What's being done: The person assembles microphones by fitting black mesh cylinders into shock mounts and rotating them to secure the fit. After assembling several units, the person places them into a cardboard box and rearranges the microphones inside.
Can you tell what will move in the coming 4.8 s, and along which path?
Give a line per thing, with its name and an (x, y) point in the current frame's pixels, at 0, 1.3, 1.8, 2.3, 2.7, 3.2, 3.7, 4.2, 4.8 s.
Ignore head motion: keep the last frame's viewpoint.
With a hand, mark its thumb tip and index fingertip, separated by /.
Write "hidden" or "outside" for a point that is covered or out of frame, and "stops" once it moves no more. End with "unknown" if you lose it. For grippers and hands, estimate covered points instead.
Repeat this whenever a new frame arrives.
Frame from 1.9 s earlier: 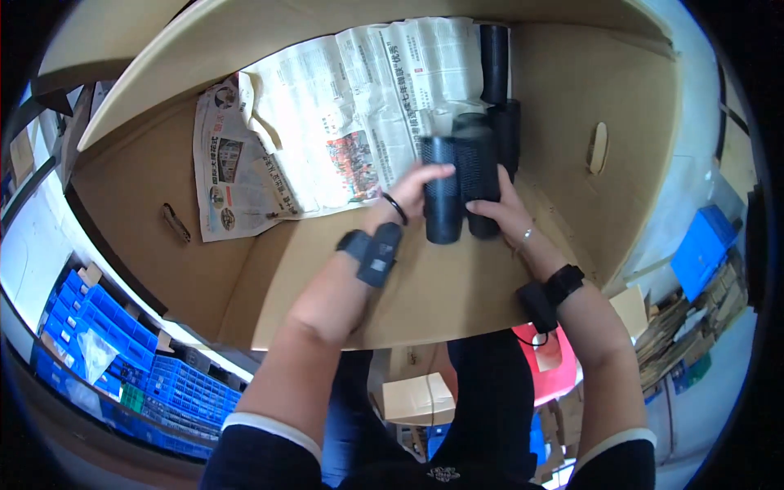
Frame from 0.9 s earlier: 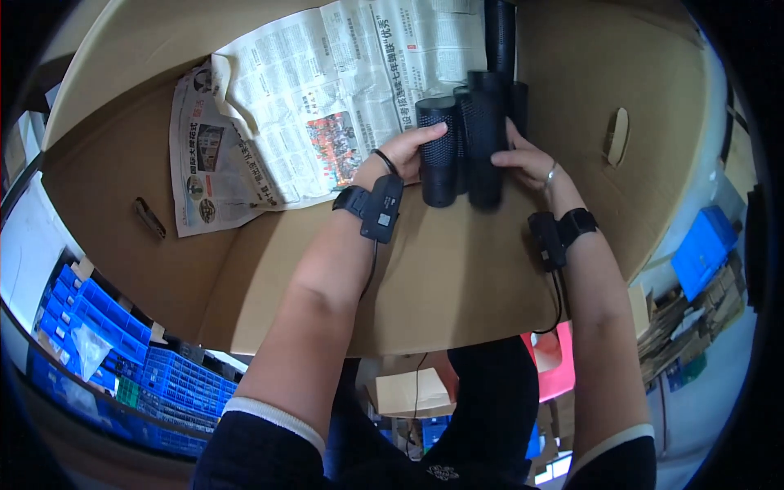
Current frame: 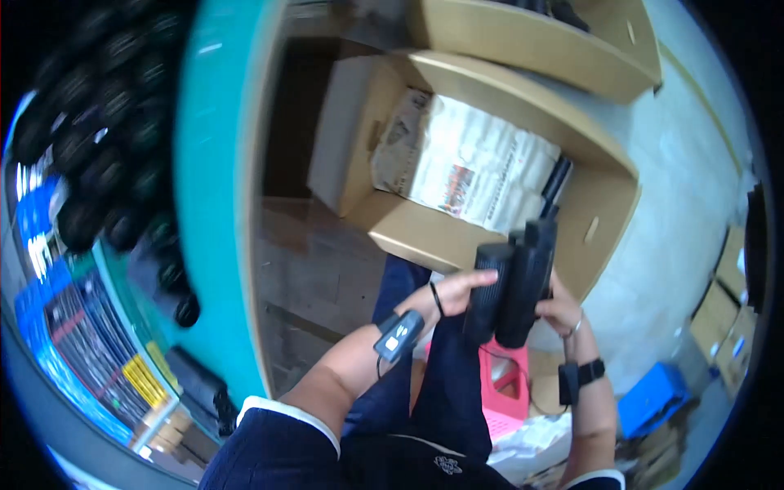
bunch of black mesh cylinders: (511, 284) (189, 344) (195, 355) (200, 361) (194, 358) (194, 358) (194, 358) (194, 358) hidden
row of black mesh cylinders: hidden (192, 443) (192, 443) (192, 443) (192, 443) (212, 412) (212, 398) (212, 398) hidden
left hand: (494, 276)/(510, 274) (168, 352)/(184, 336) (198, 372)/(183, 375) (196, 388)/(183, 390) (196, 407)/(185, 408) (223, 403)/(225, 400) (209, 415)/(202, 420) (346, 414)/(337, 400) (419, 171)/(412, 167)
right hand: (535, 313)/(533, 259) (162, 339)/(182, 282) (175, 328)/(184, 284) (200, 329)/(187, 281) (204, 329)/(190, 284) (211, 336)/(193, 294) (227, 387)/(213, 346) (528, 310)/(526, 305) (522, 242)/(520, 240)

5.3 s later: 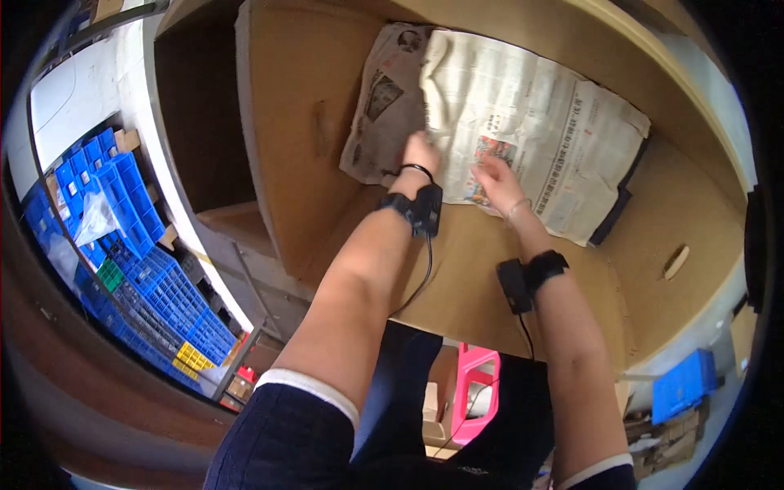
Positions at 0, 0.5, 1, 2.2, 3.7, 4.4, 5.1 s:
newspaper sheets: (496, 126) (507, 126) (638, 325) (587, 422) hidden hidden hidden
bunch of black mesh cylinders: hidden hidden (544, 166) (544, 166) (544, 166) (544, 166) (523, 160)
left hand: (432, 145)/(424, 137) (379, 139)/(366, 117) (541, 397)/(567, 376) (589, 395)/(590, 382) (469, 341)/(469, 340) (478, 137)/(447, 122) (476, 139)/(452, 126)
right hand: (467, 168)/(471, 160) (491, 150)/(488, 140) (616, 331)/(608, 314) (584, 394)/(589, 394) (539, 354)/(540, 351) (604, 188)/(618, 185) (555, 175)/(578, 163)

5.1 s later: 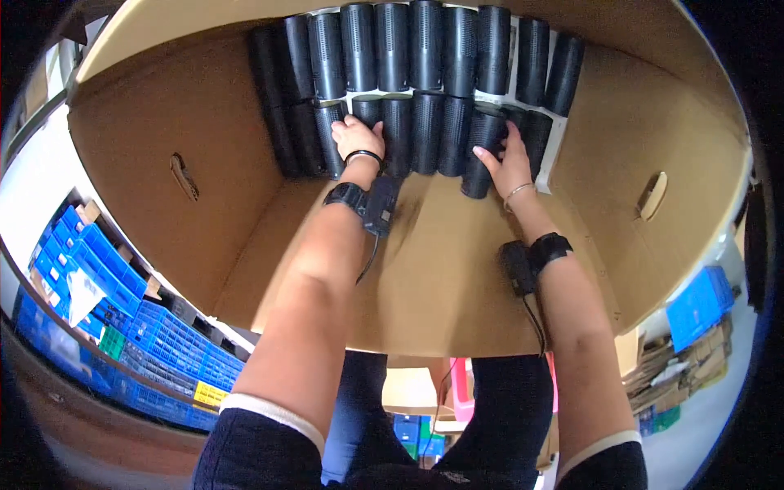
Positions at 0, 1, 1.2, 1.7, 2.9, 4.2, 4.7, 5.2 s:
bunch of black mesh cylinders: (441, 137) (462, 154) (458, 153) (456, 157) (541, 460) (156, 484) (162, 483) (166, 459)
left hand: (380, 126)/(349, 118) (441, 150)/(423, 118) (435, 139)/(440, 129) (430, 143)/(442, 125) outside/(518, 440) (157, 480)/(158, 477) outside/(181, 467) (231, 477)/(243, 475)
right hand: (485, 147)/(516, 125) (512, 166)/(511, 134) (505, 167)/(495, 127) (504, 165)/(484, 142) (598, 429)/(577, 386) (111, 455)/(128, 450) (113, 443)/(132, 435) (118, 450)/(137, 442)

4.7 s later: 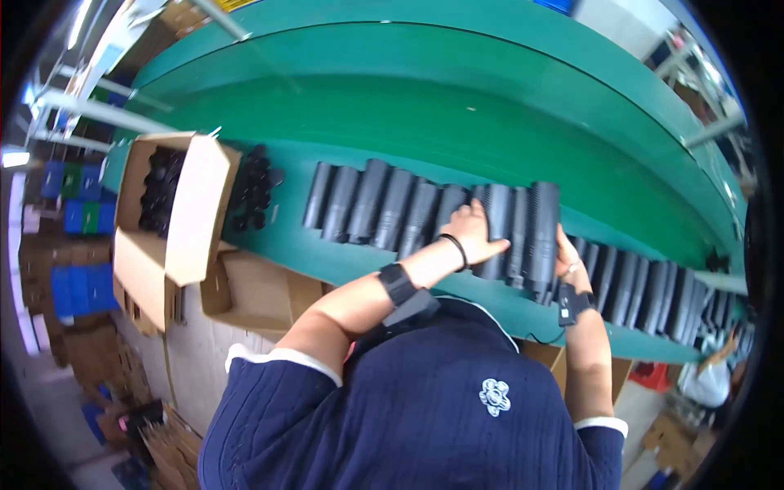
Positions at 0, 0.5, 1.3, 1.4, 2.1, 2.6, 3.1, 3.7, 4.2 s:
bunch of black mesh cylinders: (519, 239) (506, 235) (430, 216) (433, 216) (470, 222) stops
row of black mesh cylinders: (380, 208) (380, 208) (339, 198) (343, 198) (333, 194) stops
black mesh cylinder: hidden hidden (423, 213) (423, 213) (423, 213) (413, 221) (405, 229) (424, 214) (543, 186)
left hand: (506, 246)/(470, 198) (353, 168)/(313, 156) (309, 190)/(287, 173) (311, 191)/(287, 173) (410, 195)/(380, 161) (414, 225)/(422, 180) (406, 267)/(413, 213) (388, 207)/(414, 181) (461, 181)/(438, 142)
right hand: (555, 223)/(533, 226) (553, 221)/(530, 227) (481, 198)/(467, 205) (487, 203)/(473, 207) (505, 228)/(523, 221) (511, 231)/(526, 224) (522, 226)/(544, 211) (440, 251)/(448, 196) (534, 216)/(562, 196)

